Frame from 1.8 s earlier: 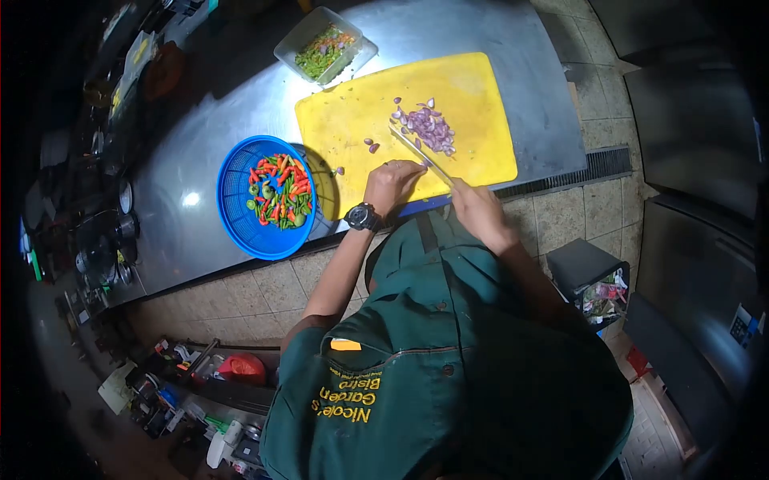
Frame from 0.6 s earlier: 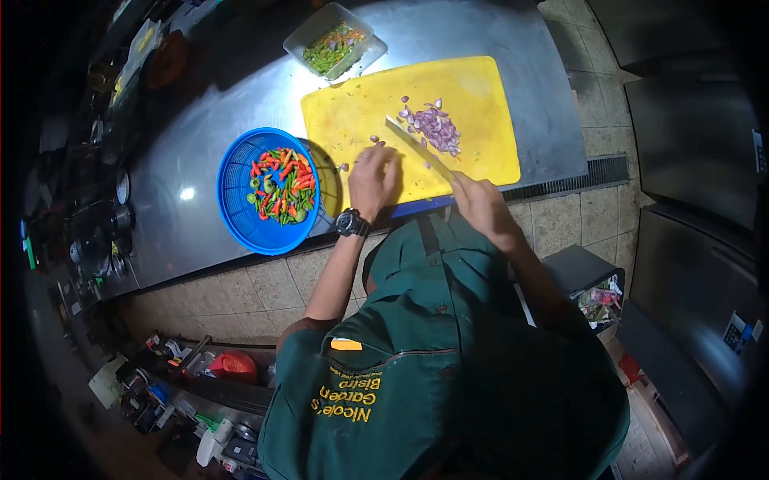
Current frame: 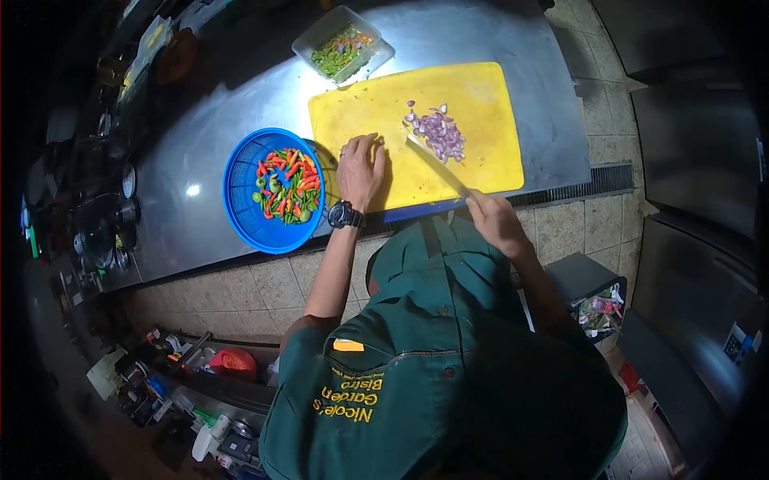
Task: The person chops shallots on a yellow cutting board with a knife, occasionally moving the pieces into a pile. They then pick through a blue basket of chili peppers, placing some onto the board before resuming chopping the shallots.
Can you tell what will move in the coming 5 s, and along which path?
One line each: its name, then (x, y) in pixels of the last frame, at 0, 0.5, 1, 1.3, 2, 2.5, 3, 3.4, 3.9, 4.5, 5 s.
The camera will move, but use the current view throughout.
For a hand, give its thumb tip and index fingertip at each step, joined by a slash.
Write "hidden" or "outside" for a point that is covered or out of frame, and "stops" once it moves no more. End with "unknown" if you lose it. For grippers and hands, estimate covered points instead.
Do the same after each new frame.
kitchen knife: (440, 169) (438, 165) (425, 163) (427, 159) (427, 162) (428, 161) (429, 158) (428, 157) (415, 149) (426, 153) (432, 160)
peeled shallot: (379, 139) (397, 149) (415, 159) (416, 154) (415, 154) (416, 153) (416, 148) (417, 150) hidden hidden hidden
peeled shallot: (374, 148) (374, 148) (374, 148) (374, 148) (374, 148) (374, 148) (374, 148) (374, 148) (374, 148) (368, 153) (403, 159)
left hand: (378, 150)/(378, 143) (415, 164)/(411, 162) (413, 162)/(408, 160) (411, 162)/(408, 159) (411, 161)/(408, 158) (411, 161)/(409, 157) (411, 155)/(409, 152) (412, 157)/(410, 154) (411, 157)/(409, 154) (378, 159)/(375, 150) (406, 164)/(402, 159)
right hand: (468, 202)/(469, 192) (465, 200)/(465, 189) (453, 196)/(451, 187) (453, 189)/(452, 183) (453, 194)/(452, 184) (454, 193)/(455, 184) (451, 190)/(451, 184) (456, 191)/(456, 184) (446, 181)/(446, 179) (454, 186)/(454, 179) (457, 192)/(457, 182)

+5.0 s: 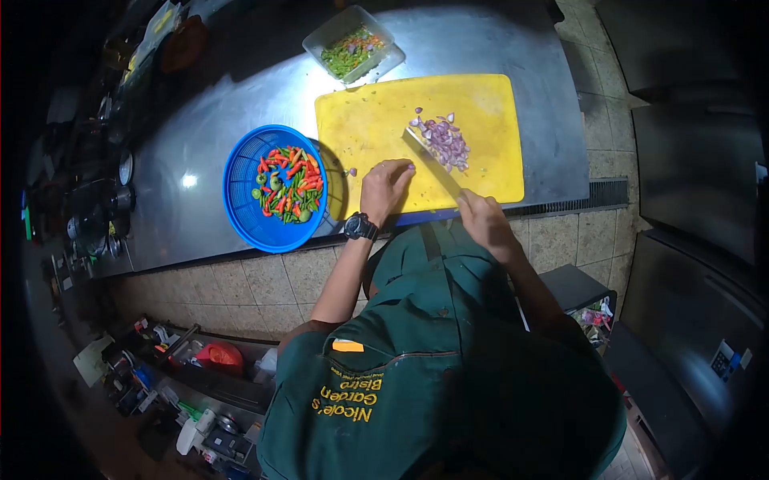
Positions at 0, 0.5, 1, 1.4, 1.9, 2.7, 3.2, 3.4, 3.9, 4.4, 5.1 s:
kitchen knife: (436, 168) (432, 167) (432, 167) (427, 159) (428, 160) (424, 143) (467, 159) (467, 163) (442, 174) (437, 174) (419, 164)
peeled shallot: (411, 167) (420, 162) (422, 161) (425, 163) (424, 160) (423, 157) (423, 156) (422, 157) hidden hidden hidden
left hand: (410, 171)/(406, 165) (416, 170)/(414, 164) (417, 166)/(416, 164) (419, 165)/(417, 163) (419, 163)/(415, 159) (422, 166)/(418, 159) (430, 171)/(428, 164) (418, 182)/(416, 176) (410, 179)/(407, 175) (410, 179)/(415, 174) (415, 176)/(415, 170)
right hand: (459, 202)/(459, 192) (453, 202)/(455, 192) (454, 200)/(455, 189) (450, 194)/(451, 184) (456, 193)/(455, 186) (450, 181)/(449, 175) (482, 199)/(484, 190) (483, 204)/(487, 194) (467, 211)/(467, 199) (461, 209)/(463, 197) (447, 196)/(446, 186)

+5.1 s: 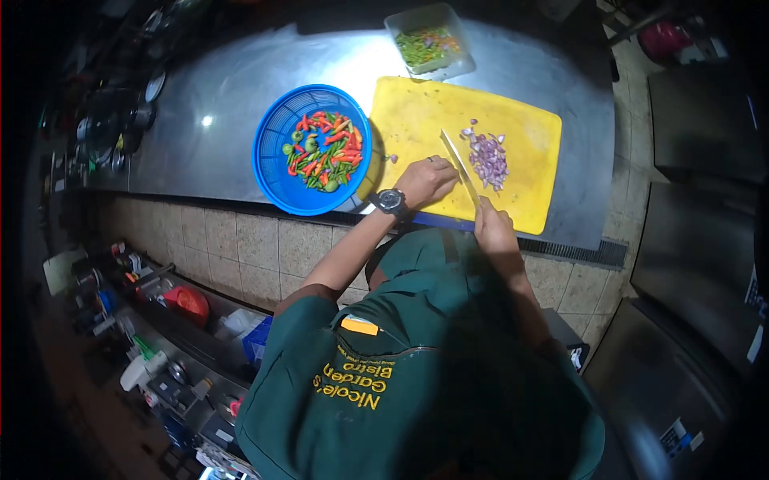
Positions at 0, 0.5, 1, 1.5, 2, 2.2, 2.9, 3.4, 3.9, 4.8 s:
kitchen knife: (461, 172) (461, 164) (488, 163) (503, 159) (527, 168) (524, 180) (504, 154) (498, 149) (496, 145) (490, 150)
pile of chopped shallots: (488, 160) (488, 160) (492, 155) (484, 160) (494, 165) (491, 175) (492, 171) (489, 168) (486, 171) (479, 162)
left hand: (454, 182)/(455, 177) (432, 175)/(431, 171) (406, 161)/(407, 156) (344, 149)/(341, 135) (517, 173)/(504, 135) (505, 189)/(506, 166) (495, 185)/(500, 168) (491, 180)/(496, 169) (481, 156)/(483, 151) (465, 172)/(467, 163)
right hand: (478, 209)/(480, 200) (478, 203)/(477, 196) (501, 201)/(499, 195) (521, 198)/(520, 185) (536, 204)/(535, 193) (532, 216)/(531, 205) (511, 201)/(515, 188) (505, 191)/(509, 180) (494, 188)/(504, 177) (482, 186)/(491, 173)

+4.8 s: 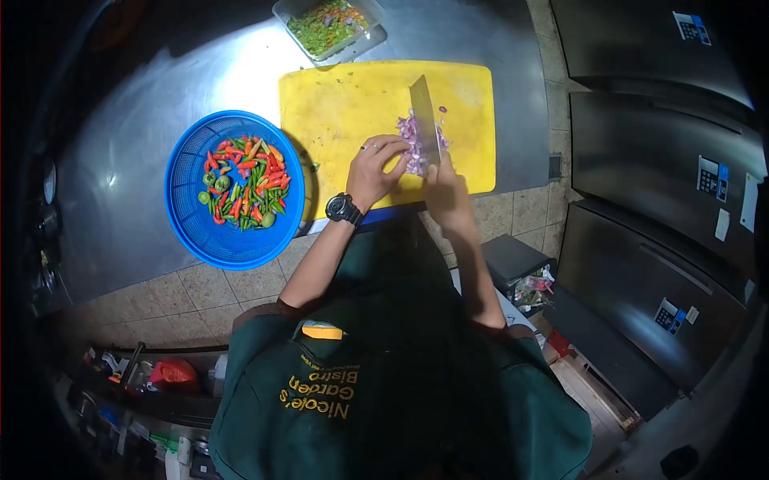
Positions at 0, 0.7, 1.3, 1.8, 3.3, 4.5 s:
kitchen knife: (427, 125) (411, 121) (416, 125) (432, 125) (429, 136) (457, 115)
pile of chopped shallots: (413, 144) (413, 144) (413, 144) (413, 144) (417, 131) (437, 145)
left hand: (406, 157)/(407, 146) (398, 156)/(403, 148) (416, 185)/(414, 165) (436, 186)/(437, 176) (419, 160)/(425, 153) (444, 141)/(446, 135)
right hand: (429, 166)/(433, 149) (415, 171)/(421, 154) (432, 175)/(437, 161) (451, 173)/(453, 148) (444, 182)/(444, 166) (470, 163)/(471, 150)

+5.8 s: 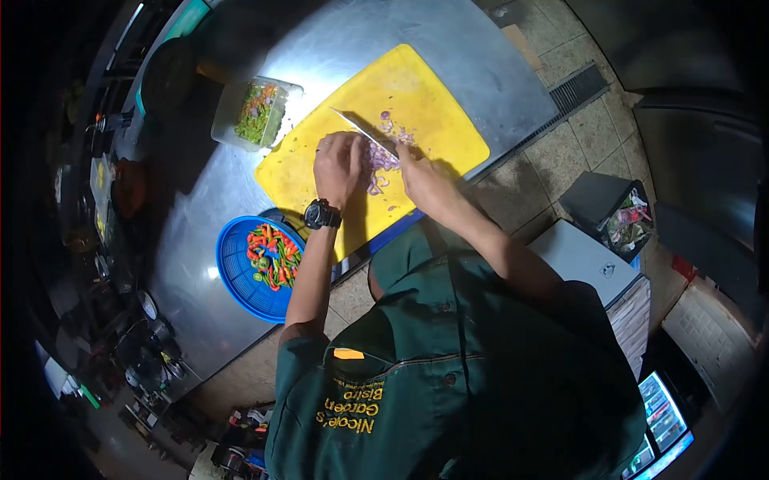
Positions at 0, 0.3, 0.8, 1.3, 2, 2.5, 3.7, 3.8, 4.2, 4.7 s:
kitchen knife: (370, 137) (366, 133) (360, 129) (350, 141) (345, 152) (345, 160) (336, 162) (343, 166) stops
left hand: (360, 142)/(356, 136) (358, 136)/(352, 131) (370, 155)/(367, 148) (373, 184)/(361, 167) (365, 192)/(360, 183) (363, 185)/(361, 179) (361, 190)/(361, 183) (361, 188)/(360, 183) (375, 198)/(369, 191) (376, 194)/(370, 191)
right hand: (412, 173)/(406, 151) (407, 166)/(403, 149) (401, 163)/(398, 149) (393, 181)/(390, 161) (384, 187)/(382, 172) (383, 195)/(380, 180) (372, 188)/(369, 172) (376, 190)/(374, 175) (388, 198)/(382, 181) (394, 201)/(389, 184)

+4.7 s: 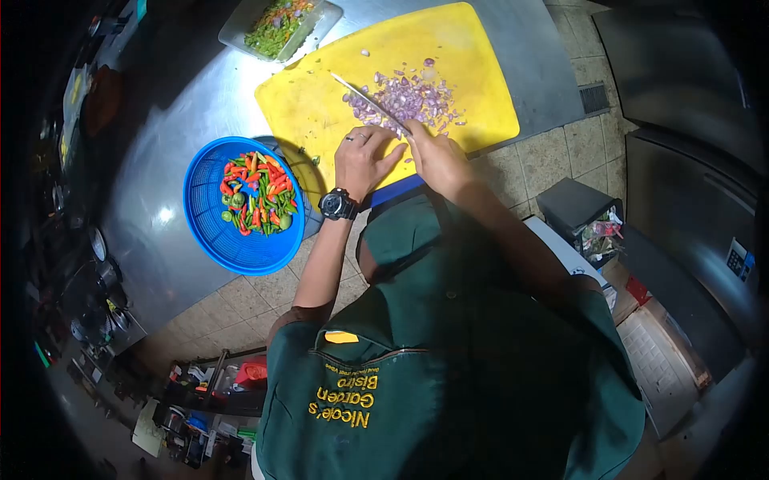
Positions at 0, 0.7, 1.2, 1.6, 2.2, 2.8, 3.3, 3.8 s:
kitchen knife: (375, 106) (374, 112) (366, 113) (400, 89) (407, 82) (399, 86) (388, 86) (373, 86)
left hand: (397, 141)/(391, 136) (385, 138)/(385, 131) (380, 143)/(382, 136) (369, 111)/(346, 91) (382, 143)/(367, 117) (383, 130)/(380, 122) (380, 127)/(379, 120) (378, 123)/(377, 117)
right hand: (418, 153)/(416, 134) (417, 155)/(410, 134) (405, 160)/(402, 138) (437, 138)/(435, 122) (431, 135)/(433, 111) (422, 142)/(425, 114) (418, 140)/(417, 118) (406, 137)/(403, 118)

